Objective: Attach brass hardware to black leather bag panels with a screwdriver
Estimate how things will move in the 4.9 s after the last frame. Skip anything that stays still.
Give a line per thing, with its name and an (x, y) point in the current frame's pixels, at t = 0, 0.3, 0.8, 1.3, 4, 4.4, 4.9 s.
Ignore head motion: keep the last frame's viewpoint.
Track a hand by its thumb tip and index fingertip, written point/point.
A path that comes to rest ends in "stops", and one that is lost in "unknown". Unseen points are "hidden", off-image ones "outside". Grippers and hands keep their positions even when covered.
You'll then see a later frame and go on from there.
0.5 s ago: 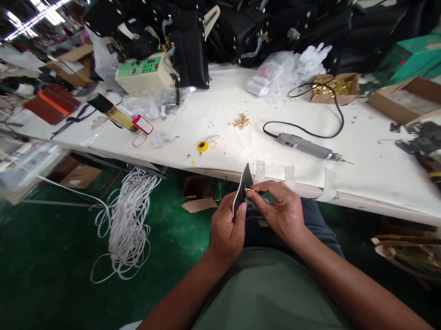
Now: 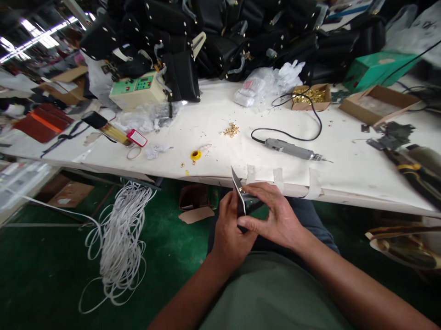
black and beige leather bag panel with handle: (240, 197) (255, 199) (269, 208) (268, 209) (272, 189) (265, 208) (264, 204)
left hand: (254, 218)/(245, 194) (268, 225)/(248, 190) (260, 180)/(262, 175) stops
right hand: (240, 217)/(241, 191) (254, 195)/(256, 201) (267, 176)/(269, 183) (266, 175)/(269, 181) (209, 208)/(218, 223) (321, 142)/(319, 150) (339, 135)/(336, 136)

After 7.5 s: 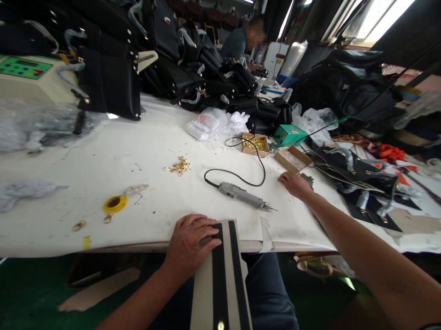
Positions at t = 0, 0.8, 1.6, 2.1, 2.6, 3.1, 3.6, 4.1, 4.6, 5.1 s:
black and beige leather bag panel with handle: (220, 280) (222, 278) (222, 279) (221, 280) (221, 286) (224, 294) (223, 300) (223, 300) (221, 300) (222, 295)
left hand: (216, 239)/(218, 233) (216, 239)/(218, 233) (216, 239)/(218, 233) (216, 240)/(218, 233) (217, 241)/(219, 233) (222, 243)/(220, 234) stops
right hand: (280, 178)/(281, 182) (273, 170)/(273, 173) (271, 171)/(271, 173) (270, 171)/(270, 174) (271, 172)/(272, 174) (274, 170)/(275, 171) (225, 237)/(227, 240) (221, 238)/(222, 240) (220, 238)/(224, 239) (224, 226)/(226, 229)

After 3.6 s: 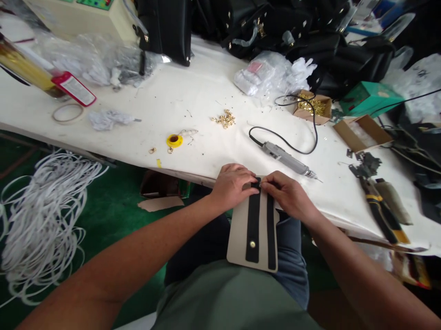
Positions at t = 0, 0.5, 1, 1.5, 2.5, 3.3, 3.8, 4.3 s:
gray corded electric screwdriver: (287, 160) (287, 160) (287, 160) (287, 160) (369, 153) (306, 159) (305, 164) hidden
right hand: (264, 184)/(264, 188) (259, 186)/(258, 187) (257, 185)/(260, 188) (263, 176)/(263, 180) (314, 152)/(315, 148) (267, 160)/(276, 172) (264, 164)/(269, 177) unknown

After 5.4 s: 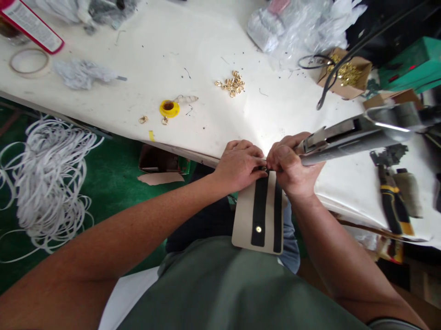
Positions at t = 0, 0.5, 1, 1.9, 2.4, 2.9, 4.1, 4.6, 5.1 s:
black and beige leather bag panel with handle: (259, 210) (261, 210) (261, 210) (260, 212) (255, 233) (262, 221) (267, 231) (283, 209) (266, 200)
gray corded electric screwdriver: (348, 139) (350, 139) (340, 117) (325, 159) stops
left hand: (267, 175)/(266, 168) (267, 175)/(265, 168) (267, 178)/(268, 168) (266, 198)/(263, 177) (248, 206)/(256, 189) (258, 214)/(262, 195) (263, 193)/(265, 180) (284, 236)/(278, 221) (273, 224)/(261, 224)
right hand: (278, 146)/(286, 160) (277, 146)/(285, 161) (310, 134)/(312, 129) (265, 224)/(261, 206) (281, 235)/(282, 215) (276, 209)/(277, 210) (309, 212)/(304, 194) (325, 206)/(316, 194) (283, 242)/(285, 238)

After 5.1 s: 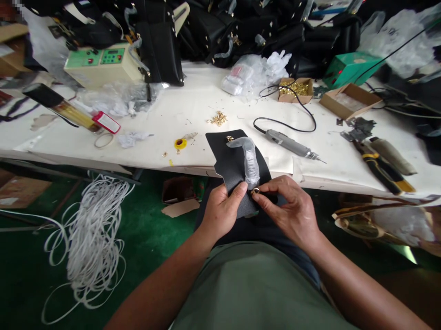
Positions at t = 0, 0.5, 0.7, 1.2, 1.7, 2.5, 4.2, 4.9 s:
black and beige leather bag panel with handle: (240, 172) (240, 177) (239, 179) (243, 178) (249, 180) (250, 182) (245, 184) (246, 200)
left hand: (247, 184)/(246, 194) (246, 185)/(241, 200) (246, 186)/(245, 198) (250, 186)/(247, 199) (252, 185)/(246, 203) (253, 192)/(253, 203) (242, 189)/(245, 179) (232, 165)/(238, 164)
right hand: (257, 196)/(258, 193) (259, 201)/(251, 197) (260, 201)/(251, 198) (259, 200)/(257, 195) (264, 209)/(255, 205) (283, 213)/(282, 200) (246, 210)/(246, 186) (252, 160)/(254, 151)

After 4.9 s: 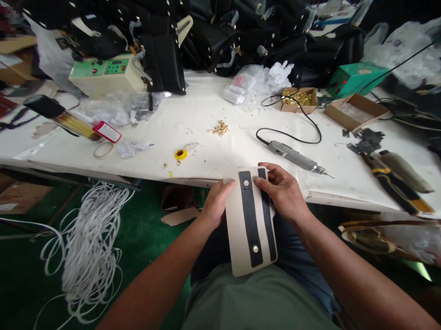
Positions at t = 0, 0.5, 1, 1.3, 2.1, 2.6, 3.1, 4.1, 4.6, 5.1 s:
black and beige leather bag panel with handle: (250, 221) (240, 200) (238, 185) (241, 184) (240, 210) (243, 215) (241, 210) stops
gray corded electric screwdriver: (295, 158) (295, 158) (295, 158) (295, 158) (295, 158) (295, 158) (292, 156) (271, 145) (268, 150) (264, 147)
left hand: (235, 182)/(241, 180) (236, 185)/(237, 184) (233, 189)/(237, 181) (235, 190)/(240, 180) (232, 189)/(225, 169) (241, 184)/(242, 178) stops
right hand: (256, 178)/(258, 167) (251, 176)/(255, 164) (249, 176)/(254, 162) (249, 176)/(254, 162) (247, 177)/(246, 175) (248, 175)/(246, 172) (279, 159)/(287, 148) (233, 153)/(244, 154) (229, 157)/(241, 157) (228, 163)/(238, 158)

